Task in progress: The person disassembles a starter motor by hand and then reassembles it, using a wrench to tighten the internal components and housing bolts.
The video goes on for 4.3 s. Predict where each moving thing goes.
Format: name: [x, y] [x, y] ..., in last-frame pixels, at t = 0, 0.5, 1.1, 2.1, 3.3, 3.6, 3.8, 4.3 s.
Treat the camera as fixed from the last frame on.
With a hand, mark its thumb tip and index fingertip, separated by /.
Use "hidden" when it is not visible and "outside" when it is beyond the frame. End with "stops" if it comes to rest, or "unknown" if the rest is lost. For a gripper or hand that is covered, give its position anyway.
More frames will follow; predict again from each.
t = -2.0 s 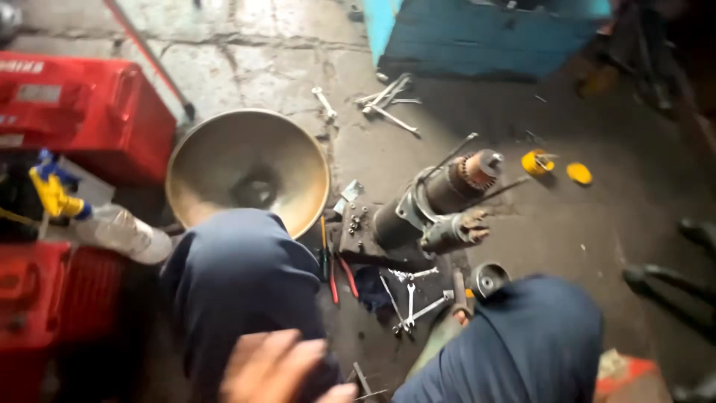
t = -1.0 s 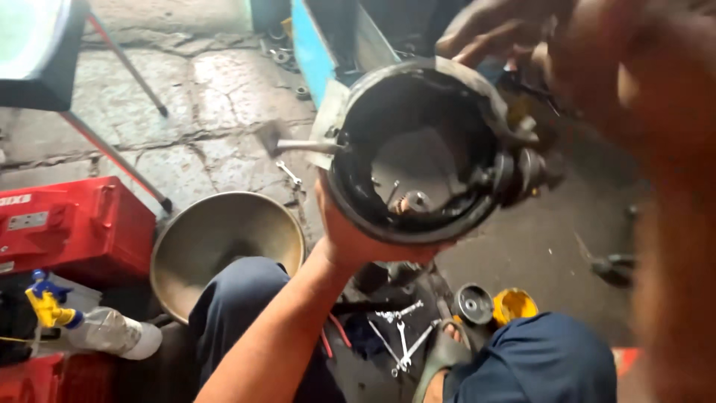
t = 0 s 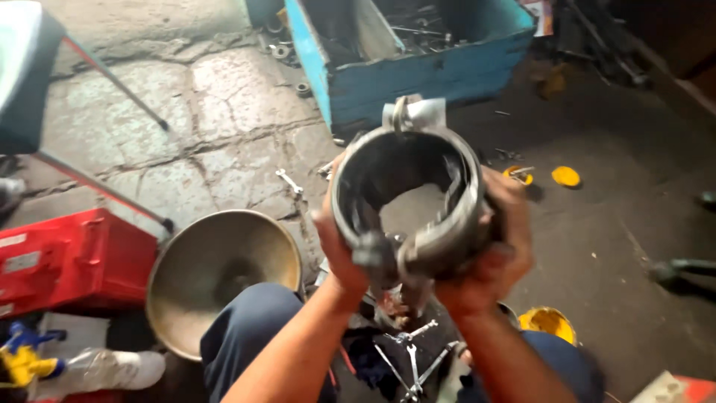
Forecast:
dark cylindrical starter motor housing: [407, 201] [410, 217] [418, 259] [426, 278] [408, 247] [403, 254] stops
left hand: [333, 200]/[369, 140] [332, 240]/[367, 157] [328, 249]/[384, 190] [313, 202]/[381, 172] [340, 204]/[398, 191] [342, 218]/[388, 199] [340, 221]/[384, 204] [343, 212]/[387, 203]
right hand: [511, 242]/[471, 178] [512, 212]/[449, 170] [486, 269]/[469, 215] [509, 367]/[477, 333] [483, 256]/[457, 225] [472, 253]/[444, 226] [467, 248]/[437, 227] [473, 235]/[437, 226]

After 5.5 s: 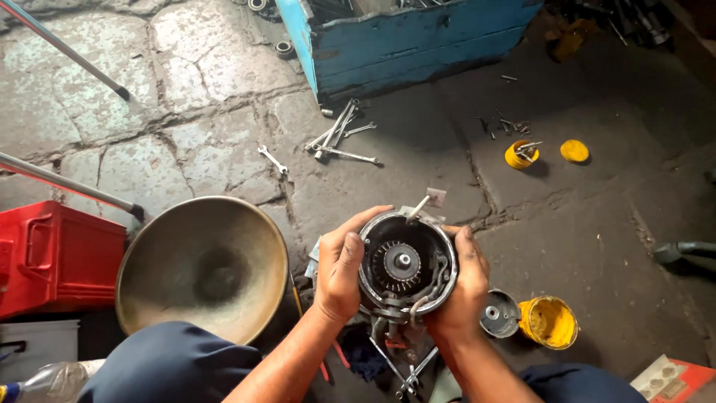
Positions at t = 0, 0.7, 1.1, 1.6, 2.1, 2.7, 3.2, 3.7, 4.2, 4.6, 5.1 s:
left hand: [359, 234]/[388, 210] [356, 226]/[389, 216] [352, 225]/[388, 219] [346, 218]/[382, 215] [371, 248]/[364, 220] [365, 246]/[360, 219] [383, 266]/[355, 225] [363, 301]/[366, 247] [384, 326]/[410, 298] [398, 328]/[411, 288] [379, 309]/[395, 275]
right hand: [470, 231]/[434, 229] [470, 228]/[439, 231] [461, 226]/[429, 233] [461, 218]/[443, 225] [420, 330]/[429, 311] [420, 319]/[431, 289] [448, 317]/[447, 293] [441, 320]/[450, 287] [439, 328]/[444, 284] [441, 333]/[440, 285] [410, 338]/[420, 308]

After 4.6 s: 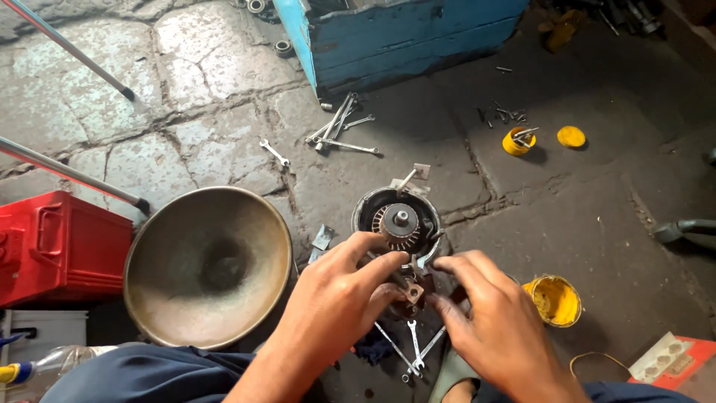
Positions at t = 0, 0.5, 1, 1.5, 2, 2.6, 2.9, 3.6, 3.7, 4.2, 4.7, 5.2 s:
small metal nut: hidden hidden hidden hidden hidden hidden hidden hidden hidden hidden [359, 267] [387, 266]
left hand: [394, 299]/[405, 260] [376, 283]/[390, 249] [391, 293]/[400, 271] [396, 298]/[402, 283] [391, 291]/[397, 279] [390, 289]/[388, 280] [386, 292]/[386, 283] [311, 296]/[313, 260] [285, 302]/[276, 258] [253, 348]/[229, 280] [247, 349]/[230, 265] [265, 355]/[246, 264]
right hand: [437, 306]/[435, 262] [406, 310]/[416, 281] [406, 305]/[423, 281] [424, 299]/[417, 280] [427, 290]/[413, 264] [423, 273]/[410, 252] [419, 282]/[407, 260] [489, 262]/[480, 239] [502, 277]/[495, 275] [364, 312]/[365, 306] [362, 270]/[367, 263] [354, 284]/[359, 283]

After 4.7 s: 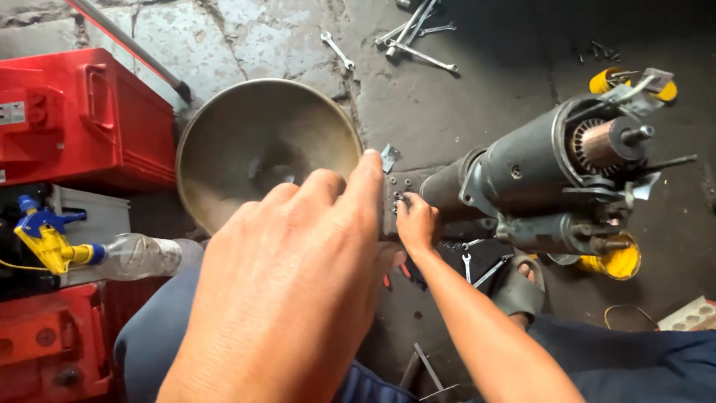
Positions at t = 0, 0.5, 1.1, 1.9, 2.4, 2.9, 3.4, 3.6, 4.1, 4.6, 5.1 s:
small metal nut: [398, 198] [456, 197] [655, 195] [612, 202] [589, 206] [596, 210] stops
left hand: [376, 260]/[361, 159] [385, 269]/[369, 163] [458, 312]/[452, 214] [483, 308]/[489, 239] [467, 303]/[485, 252] [484, 319]/[479, 260] [482, 319]/[483, 253] [482, 298]/[487, 243] [466, 238]/[487, 205] [465, 275]/[461, 266] [499, 254]/[498, 204]
right hand: [399, 202]/[404, 195] [397, 214]/[400, 214] [642, 213]/[647, 188] [568, 239]/[558, 205] [567, 221]/[555, 200] [568, 213]/[580, 202] [558, 230]/[565, 258] [581, 247]/[572, 221] [530, 277]/[530, 250] [536, 292]/[522, 262] [563, 241]/[576, 223]

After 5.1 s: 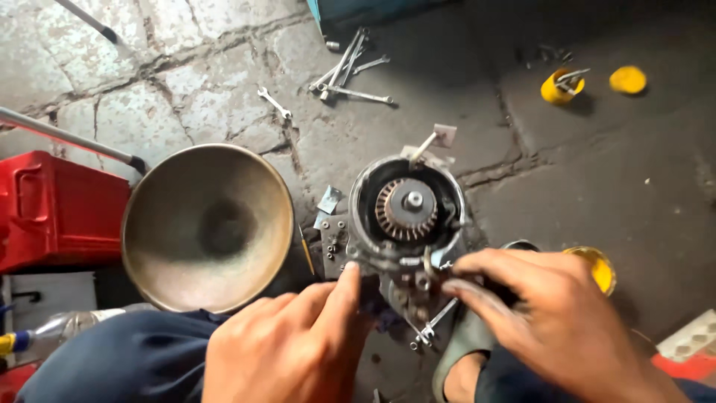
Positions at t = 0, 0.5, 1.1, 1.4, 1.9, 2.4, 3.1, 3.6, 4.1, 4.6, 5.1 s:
left hand: [363, 320]/[354, 268] [388, 326]/[352, 320] [417, 300]/[408, 255] [427, 291]/[399, 272] [415, 287]/[421, 259] [428, 283]/[418, 249] [430, 289]/[416, 253] [425, 290]/[435, 260] [419, 282]/[431, 256] [435, 278]/[411, 257] [431, 278]/[434, 255]
right hand: [448, 295]/[463, 273] [446, 251]/[446, 243] [505, 192]/[479, 205] [468, 232]/[463, 258] [463, 276]/[453, 274] [486, 275]/[496, 251] [470, 288]/[471, 260] [468, 288]/[466, 259] [461, 290]/[469, 266] [482, 286]/[489, 263] [481, 282]/[492, 237]

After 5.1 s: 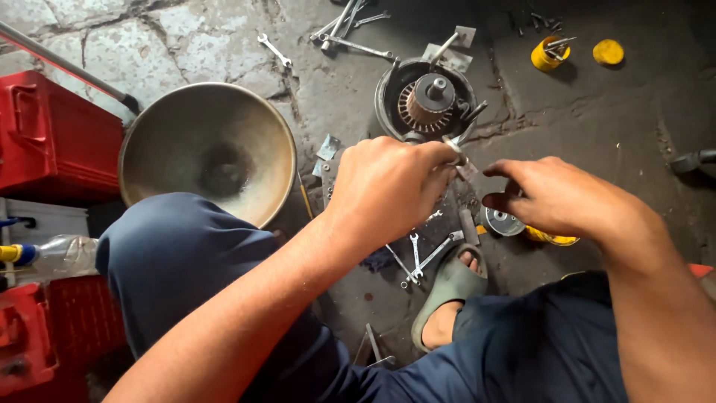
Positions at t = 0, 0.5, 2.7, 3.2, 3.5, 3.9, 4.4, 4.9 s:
silver offset ring wrench: [360, 48] [360, 48] outside [582, 138] [574, 127] [560, 134] [599, 127] [612, 143]
left hand: [450, 175]/[452, 158] [437, 167]/[428, 157] outside [491, 127]/[506, 92] [440, 107]/[439, 70] [404, 159]/[411, 54] [432, 154]/[459, 120] [437, 185]/[450, 174]
right hand: [482, 205]/[490, 170] [499, 206]/[491, 173] [636, 105]/[648, 72] [519, 158]/[523, 92] [504, 129]/[502, 120] [504, 156]/[484, 133] [526, 129]/[523, 106] [529, 142]/[525, 117]

